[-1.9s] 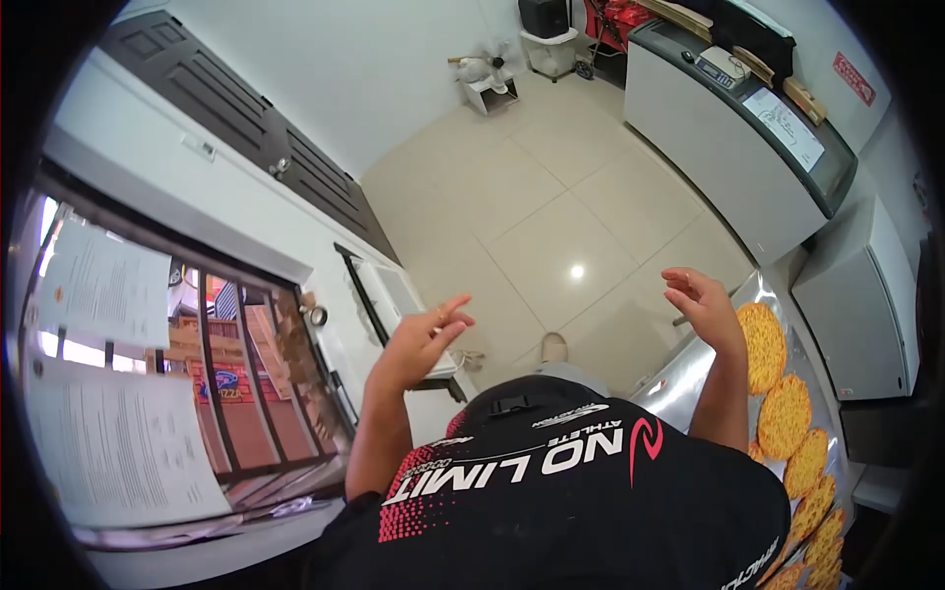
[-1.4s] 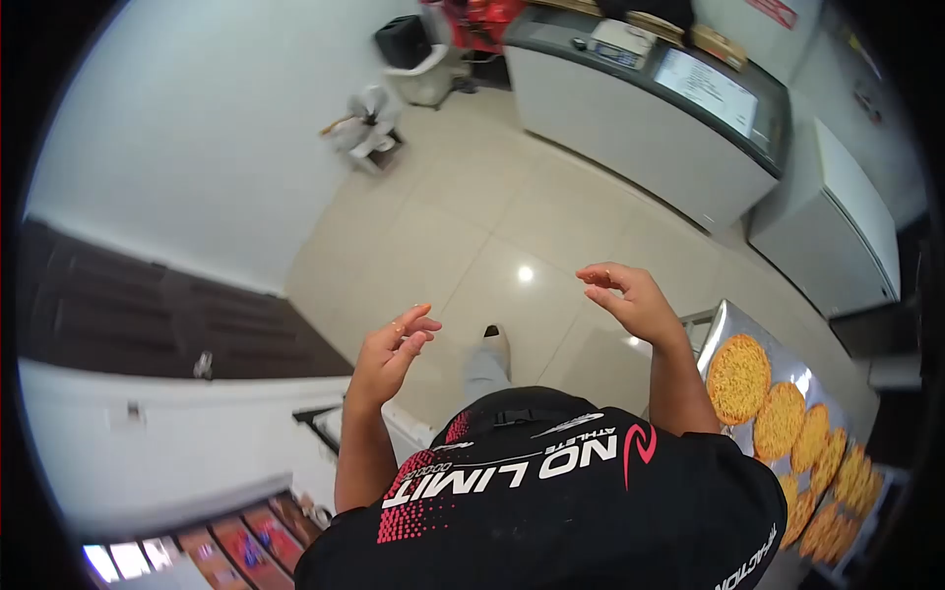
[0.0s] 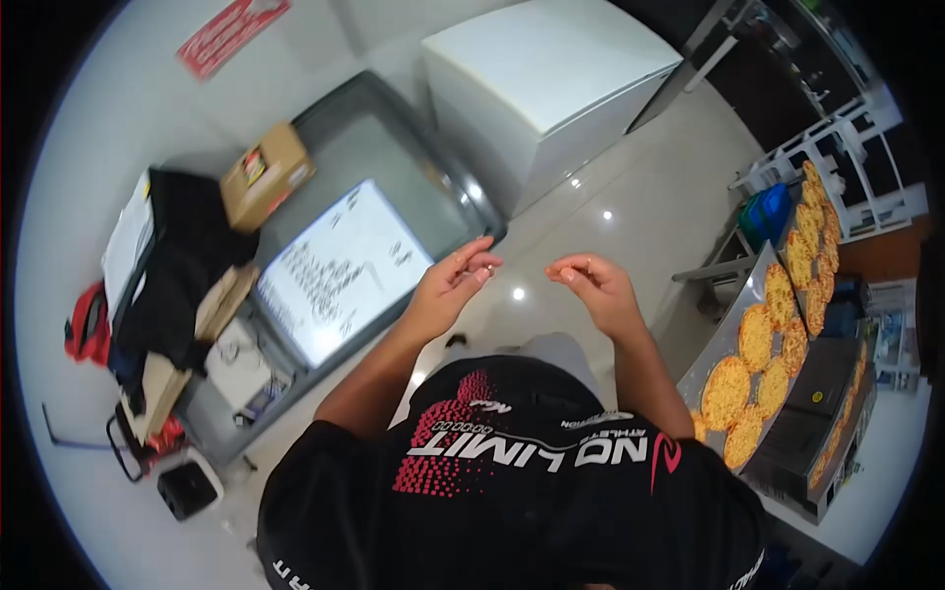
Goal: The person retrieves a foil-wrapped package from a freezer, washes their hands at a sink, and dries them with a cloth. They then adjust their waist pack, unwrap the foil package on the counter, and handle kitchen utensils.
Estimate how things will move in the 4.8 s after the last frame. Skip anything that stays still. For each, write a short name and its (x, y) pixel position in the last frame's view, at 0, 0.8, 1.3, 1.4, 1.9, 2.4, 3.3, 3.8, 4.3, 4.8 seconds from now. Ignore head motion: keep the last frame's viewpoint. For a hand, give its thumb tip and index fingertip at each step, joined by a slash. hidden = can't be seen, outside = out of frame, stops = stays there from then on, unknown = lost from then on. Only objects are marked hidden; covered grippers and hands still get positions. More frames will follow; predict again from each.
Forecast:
white chest freezer lid: (549, 59) (556, 59) (562, 27) (544, 2) outside stops
foil-wrapped package: hidden hidden hidden hidden (579, 120) (579, 120) (579, 120) (579, 119) (581, 110) (584, 97)
left hand: (482, 272)/(490, 242) (521, 106)/(501, 121) (481, 20)/(452, 35) outside (572, 63)/(558, 63) (549, 97)/(541, 97) stops
right hand: (567, 271)/(557, 264) (627, 46)/(619, 44) (661, 6)/(651, 3) (647, 8)/(638, 7) (628, 29)/(622, 30) (573, 94)/(566, 98) (583, 116)/(579, 113) (586, 122)/(582, 120) (585, 113)/(580, 115) (586, 95)/(579, 103)

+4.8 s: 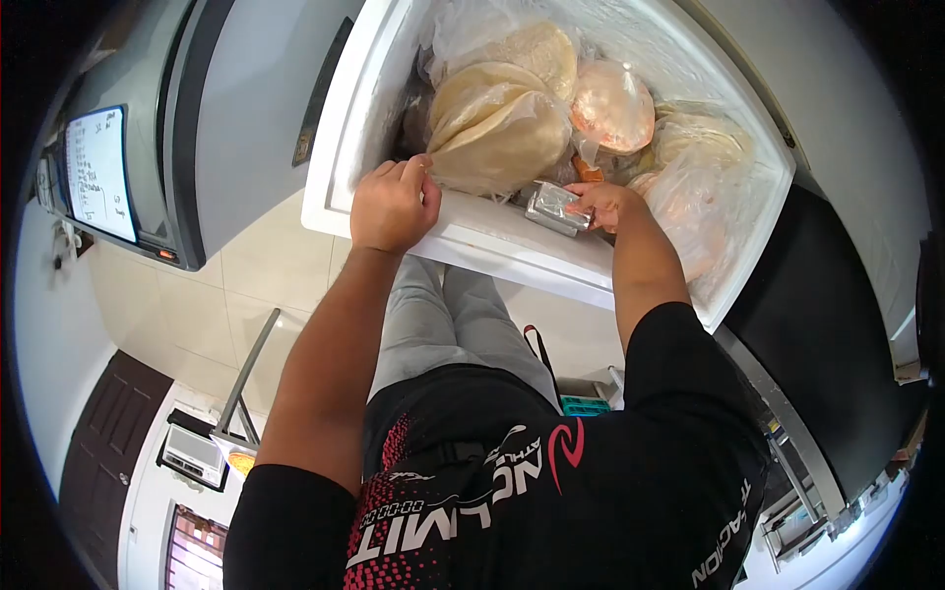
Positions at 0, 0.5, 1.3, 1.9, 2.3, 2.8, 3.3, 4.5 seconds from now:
white chest freezer lid: (812, 96) (812, 96) (812, 96) (812, 96) hidden (788, 233) (704, 177) (615, 416)
foil-wrapped package: (558, 208) (556, 214) (611, 220) (716, 407) (658, 490) outside (626, 583) (577, 529)
left hand: (420, 177)/(426, 163) (421, 178)/(427, 165) (427, 186)/(430, 169) (308, 181)/(316, 155) unknown
right hand: (569, 209)/(556, 195) (558, 213)/(550, 204) (626, 223)/(612, 198) (717, 391)/(726, 324) (663, 471)/(705, 377) outside/(716, 553) (631, 551)/(696, 473) (576, 517)/(589, 395)

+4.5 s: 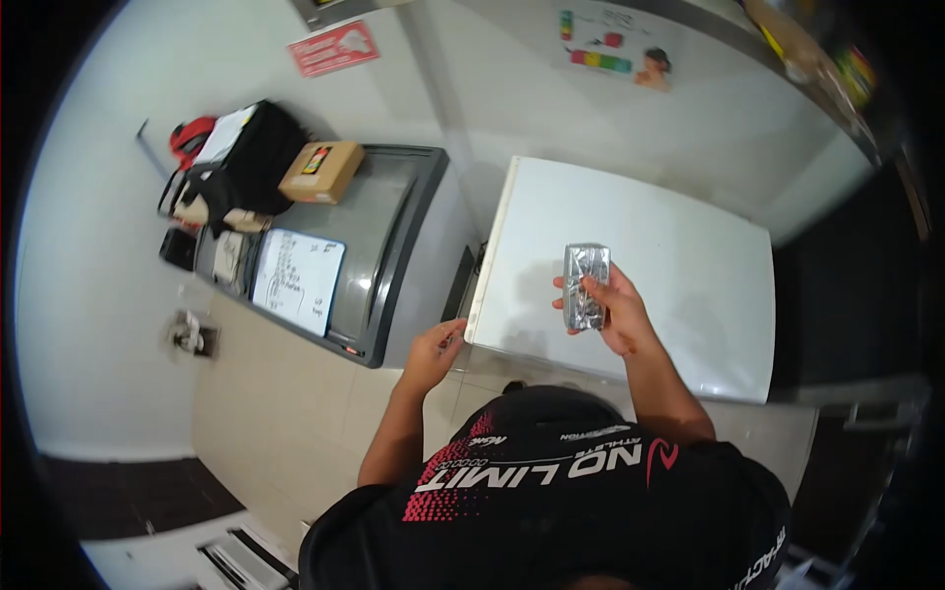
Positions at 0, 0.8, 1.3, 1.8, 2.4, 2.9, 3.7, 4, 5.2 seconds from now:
foil-wrapped package: (586, 286) (323, 413) (272, 506) (369, 543) (431, 565) outside (641, 463) (607, 452) (622, 484)
left hand: (461, 345)/(466, 324) (313, 441)/(298, 423) (272, 524)/(264, 527) (366, 549)/(368, 568) (438, 572)/(439, 588) outside (651, 465)/(650, 459) (620, 453)/(618, 448) (640, 491)/(640, 485)
right hand: (585, 285)/(577, 263) (328, 426)/(302, 408) (258, 485)/(252, 486) (336, 528)/(338, 542) (401, 560)/(402, 573) outside (632, 485)/(637, 481) (604, 471)/(606, 467) (616, 505)/(623, 503)

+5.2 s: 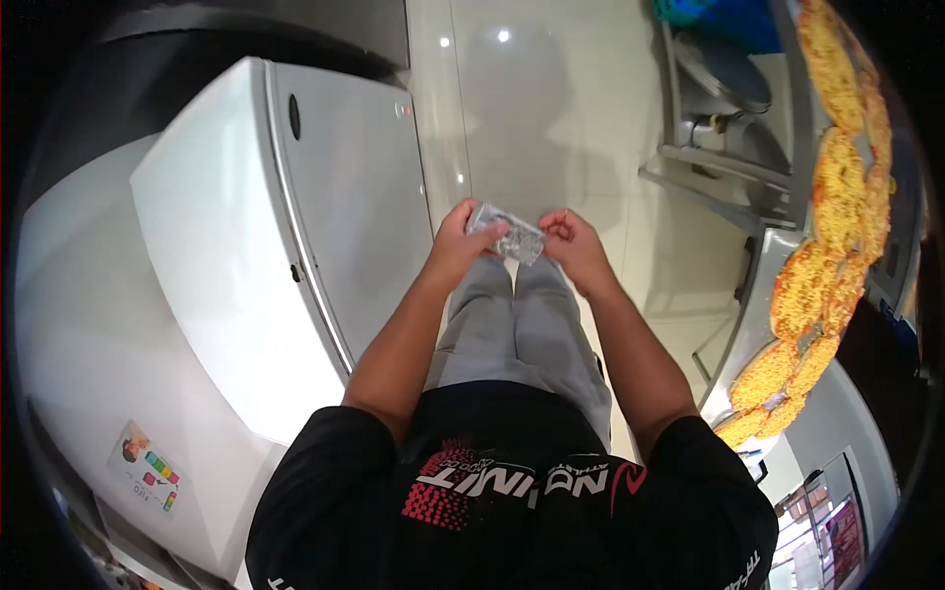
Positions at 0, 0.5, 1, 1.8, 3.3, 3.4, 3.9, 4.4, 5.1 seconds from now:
foil-wrapped package: (506, 235) (680, 265) hidden hidden hidden hidden hidden hidden hidden
left hand: (501, 227)/(493, 216) (735, 420)/(723, 331) unknown
right hand: (543, 244)/(539, 227) (781, 382)/(806, 346) unknown

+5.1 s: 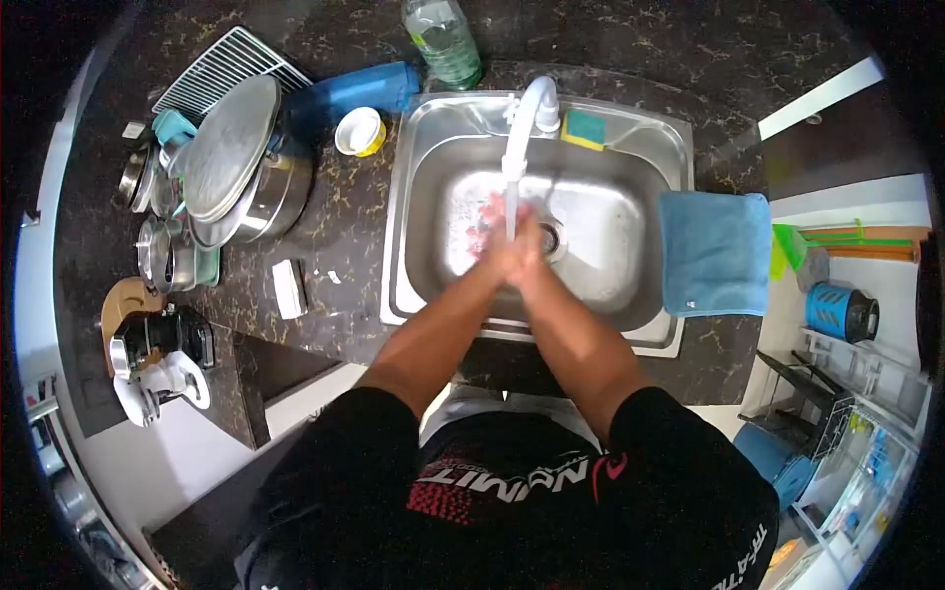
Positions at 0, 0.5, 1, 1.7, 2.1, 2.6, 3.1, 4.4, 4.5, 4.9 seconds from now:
left hand: (525, 218)/(515, 211) (519, 231)/(510, 215) (485, 204)/(478, 197) (513, 222)/(489, 210) (517, 217)/(498, 204) (523, 218)/(498, 201) (492, 223)/(500, 239) (518, 226)/(531, 223) (518, 215)/(531, 213) (519, 225)/(527, 223)
right hand: (517, 209)/(492, 205) (500, 214)/(481, 210) (516, 211)/(497, 199) (514, 212)/(491, 199) (515, 208)/(491, 200) (522, 228)/(502, 213) (473, 236)/(464, 248) (500, 226)/(497, 228) (488, 220)/(486, 219) (519, 215)/(526, 215)

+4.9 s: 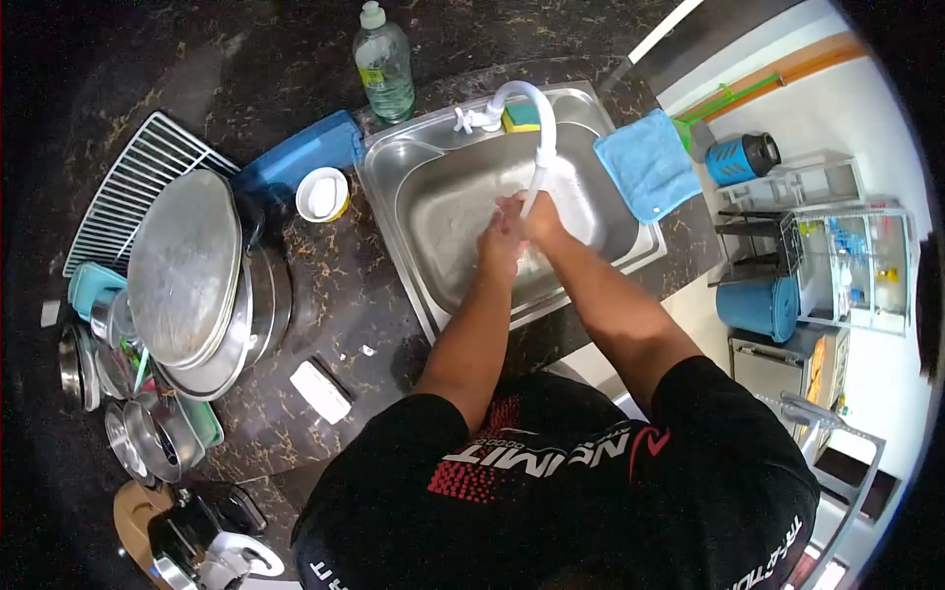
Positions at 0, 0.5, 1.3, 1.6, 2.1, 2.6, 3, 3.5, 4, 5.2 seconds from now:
grey hand towel: hidden hidden hidden hidden hidden hidden hidden (807, 409) (815, 404) (838, 391)
left hand: (503, 218)/(508, 214) (465, 131)/(458, 131) (455, 191)/(460, 168) (519, 263)/(537, 252) (533, 273)/(557, 253) (495, 275)/(505, 248) (556, 277)/(573, 243) (756, 307)/(759, 311) (827, 348)/(829, 354) (835, 424)/(833, 424)
right hand: (501, 210)/(499, 209) (538, 215)/(539, 220) (670, 202)/(648, 181) (657, 275)/(637, 267) (658, 207)/(659, 192) (598, 212)/(593, 197) (672, 220)/(668, 191) (784, 375)/(793, 377) (801, 389)/(807, 390) (835, 373)/(840, 379)

